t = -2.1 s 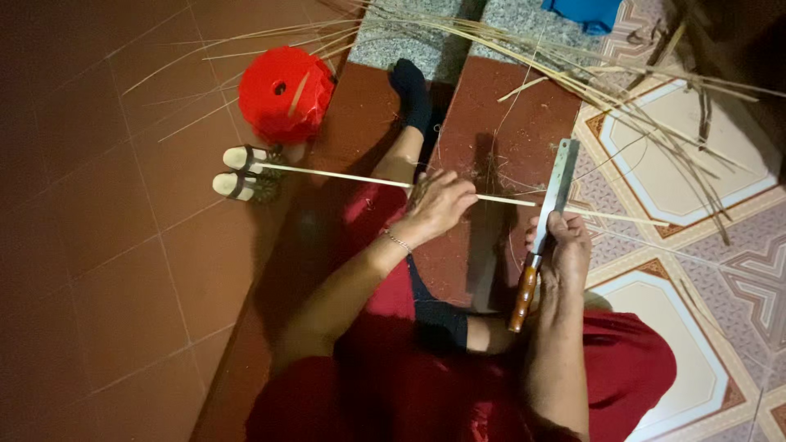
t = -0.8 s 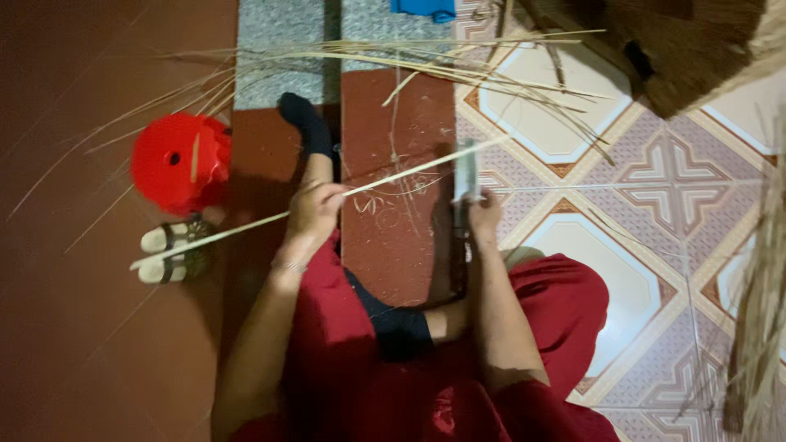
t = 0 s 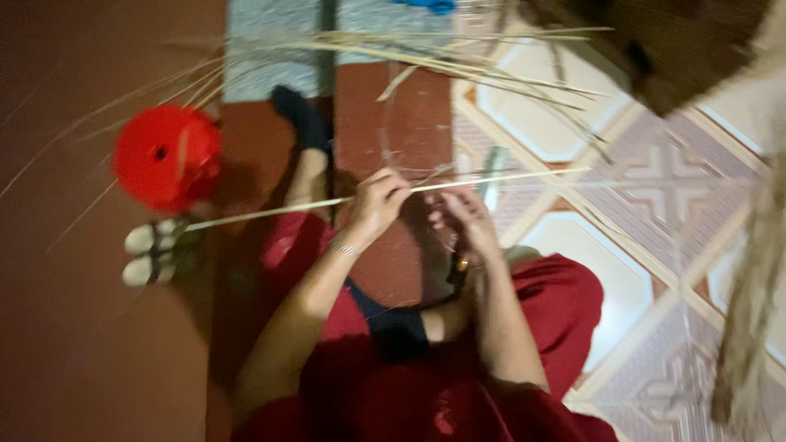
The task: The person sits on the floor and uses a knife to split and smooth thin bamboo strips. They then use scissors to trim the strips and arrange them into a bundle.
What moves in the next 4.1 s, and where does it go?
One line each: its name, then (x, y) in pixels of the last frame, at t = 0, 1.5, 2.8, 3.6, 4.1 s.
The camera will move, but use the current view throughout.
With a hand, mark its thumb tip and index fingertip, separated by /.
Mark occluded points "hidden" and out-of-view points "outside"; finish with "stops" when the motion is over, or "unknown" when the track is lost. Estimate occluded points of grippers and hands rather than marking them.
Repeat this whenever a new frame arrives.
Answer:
straight smoothed bamboo strip: (387, 194) (365, 200) (365, 205) (369, 210) (369, 210)
left hand: (408, 190)/(405, 189) (361, 185)/(373, 184) (371, 197)/(381, 200) stops
right hand: (449, 198)/(441, 193) (702, 315)/(705, 309) (695, 311)/(697, 310) (718, 315)/(718, 319) (713, 310)/(713, 311)

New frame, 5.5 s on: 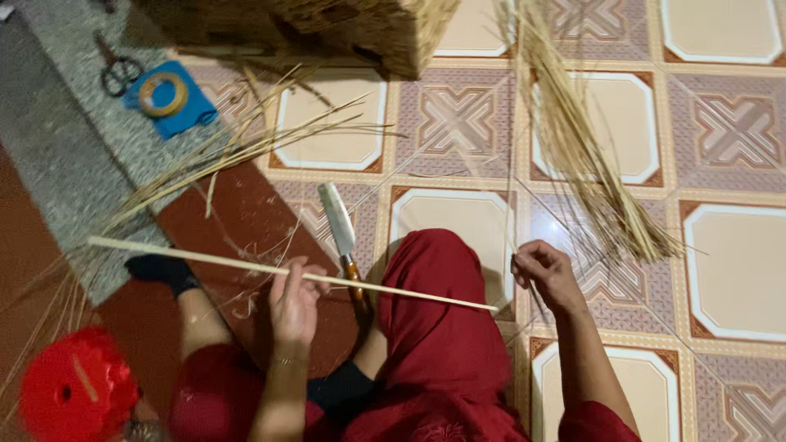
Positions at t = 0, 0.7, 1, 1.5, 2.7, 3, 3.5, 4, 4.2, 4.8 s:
straight smoothed bamboo strip: (301, 275) (309, 245) (305, 245) (312, 259) (271, 259) (200, 246) (211, 259) (220, 255) (221, 259) (240, 287)
thin bamboo strip: (511, 184) (296, 203) (293, 204) (302, 249) (272, 250) (216, 241) (220, 249) (228, 245) (265, 227) (522, 145)
left hand: (294, 266)/(307, 260) (321, 239)/(323, 228) (327, 239)/(330, 229) (323, 250)/(327, 243) (279, 251)/(286, 244) (195, 242)/(206, 232) (111, 277)/(137, 264) (117, 280)/(137, 261) (204, 262)/(209, 246) (238, 285)/(251, 276)
right hand: (520, 257)/(519, 260) (413, 228)/(414, 230) (417, 230)/(418, 231) (384, 249)/(386, 242) (353, 244)/(354, 239) (358, 216)/(360, 211) (371, 207)/(373, 205) (376, 206)/(376, 203) (371, 210)/(373, 209) (508, 167)/(507, 170)

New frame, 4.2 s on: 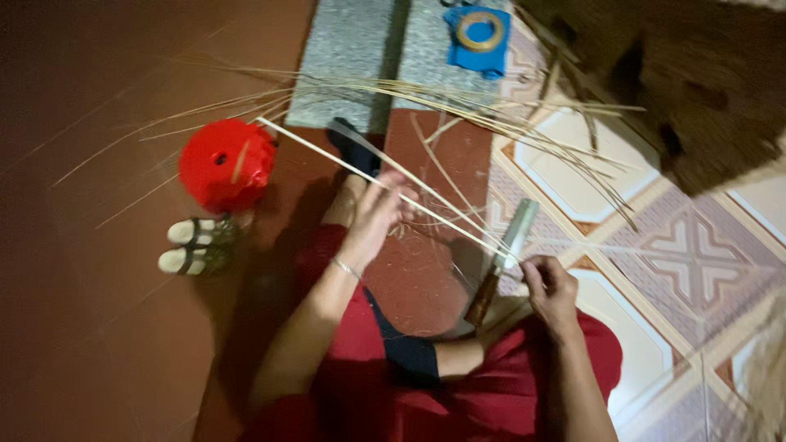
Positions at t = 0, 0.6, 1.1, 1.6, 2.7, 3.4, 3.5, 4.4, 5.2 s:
straight smoothed bamboo strip: (395, 193) (391, 226) (392, 237) (384, 235) (397, 227) (418, 221) (415, 226) (375, 226) (359, 170)
thin bamboo strip: (436, 196) (748, 368) (702, 357) hidden hidden hidden hidden hidden hidden
thin bamboo strip: hidden hidden hidden hidden (762, 369) (420, 198) (414, 207) (375, 221) (386, 183)
left hand: (393, 188)/(403, 179) (391, 223)/(403, 226) (385, 224)/(397, 224) (378, 223)/(388, 224) (394, 216)/(403, 221) (414, 218)/(424, 212) (409, 221)/(418, 215) (379, 228)/(382, 228) (339, 157)/(344, 151)
right hand: (526, 266)/(528, 266) (707, 369)/(705, 370) (710, 407)/(720, 404) (754, 429)/(746, 428) (718, 432)/(717, 431) (481, 247)/(487, 249) (472, 248)/(476, 249) (434, 281)/(438, 275) (485, 234)/(489, 230)

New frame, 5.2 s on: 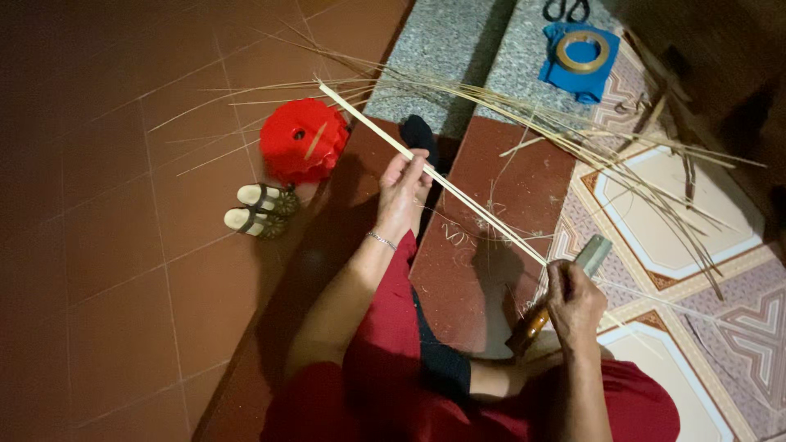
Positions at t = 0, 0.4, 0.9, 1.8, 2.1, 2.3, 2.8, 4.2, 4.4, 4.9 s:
straight smoothed bamboo strip: (436, 176) (442, 177) (439, 176) (440, 179) (440, 182) (440, 184) (429, 187) (427, 220) (424, 223) (436, 232)
thin bamboo strip: (461, 194) (468, 195) (472, 201) (473, 202) (475, 195) (475, 195) (458, 199) (542, 285) (687, 337) (679, 332)
left hand: (420, 159)/(426, 154) (422, 160)/(432, 151) (411, 157)/(427, 145) (380, 135)/(375, 115) (365, 124)/(362, 113) (368, 125)/(349, 100) (359, 133)/(319, 97) (431, 218)/(441, 226) (407, 209)/(419, 213) (423, 216)/(431, 218)
right hand: (552, 268)/(557, 265) (562, 269)/(563, 267) (563, 271)/(563, 268) (568, 273)/(570, 269) (570, 272)/(572, 270) (568, 272)/(571, 269) (563, 278)/(567, 275) (592, 323)/(591, 320) (735, 405)/(738, 408) outside

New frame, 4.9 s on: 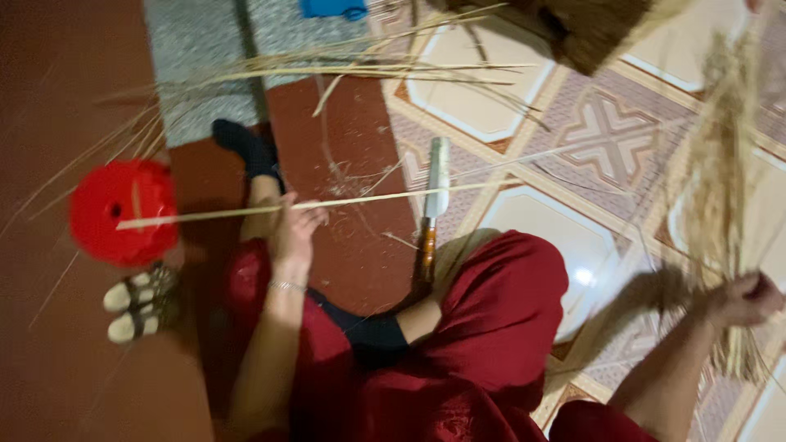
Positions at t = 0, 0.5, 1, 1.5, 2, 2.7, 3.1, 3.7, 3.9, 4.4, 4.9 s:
straight smoothed bamboo strip: (307, 205) (316, 197) (286, 208) (299, 235) (319, 258) (325, 256) (312, 237) (308, 199) (300, 199) (296, 138) (276, 194)
small bunch of long bamboo strips: (307, 64) (307, 64) (307, 64) (307, 64) (309, 84) (306, 53) (302, 44) (354, 58) (350, 80) (349, 111) (389, 81)
left hand: (283, 200)/(295, 196) (298, 192)/(307, 187) (271, 203)/(288, 197) (309, 221)/(329, 222) (325, 245)/(347, 246) (334, 243)/(354, 244) (328, 230)/(349, 227) (329, 197)/(341, 189) (321, 193)/(334, 184) (334, 137)/(330, 134) (292, 172)/(289, 180)
right hand: (765, 265)/(774, 256) (658, 199)/(660, 192) (448, 196)/(436, 194) (412, 110)/(414, 65) (406, 86)/(410, 60) (418, 51)/(422, 49) (443, 56)/(454, 46) (457, 103)/(467, 100) (449, 131)/(464, 126) (441, 152)/(450, 153) (468, 136)/(475, 134)

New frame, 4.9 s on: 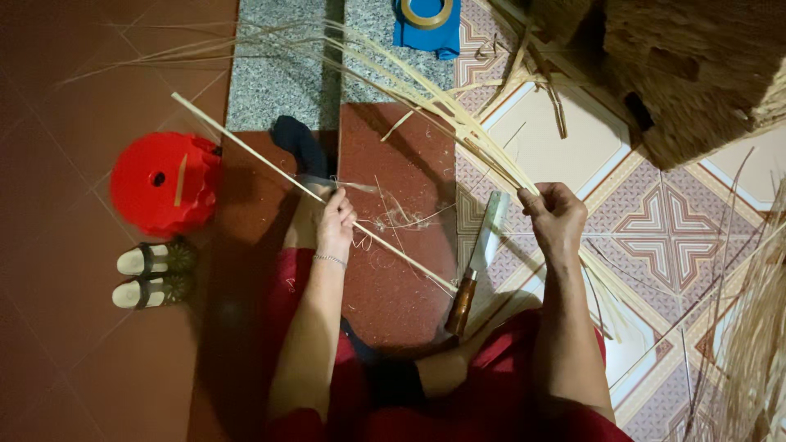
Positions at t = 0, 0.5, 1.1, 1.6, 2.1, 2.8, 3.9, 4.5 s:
straight smoothed bamboo strip: (319, 199) (376, 173) (372, 208) (366, 191) (383, 161) (445, 125) (356, 84) (385, 17)
small bunch of long bamboo strips: (461, 123) (437, 149) (467, 134) (474, 129) (478, 138) (475, 152) (444, 124) (468, 88)
left hand: (341, 182)/(336, 189) (390, 174)/(395, 167) (383, 204)/(386, 200) (387, 198)/(393, 197) (406, 158)/(419, 154) (462, 118)/(460, 122) (349, 47)/(359, 62) outside
right hand: (523, 192)/(529, 193) (501, 198)/(507, 195) (571, 176)/(574, 176) (565, 179)/(574, 179) (558, 182)/(565, 184) (540, 197)/(545, 192) (603, 196)/(598, 201) (612, 210)/(614, 210)

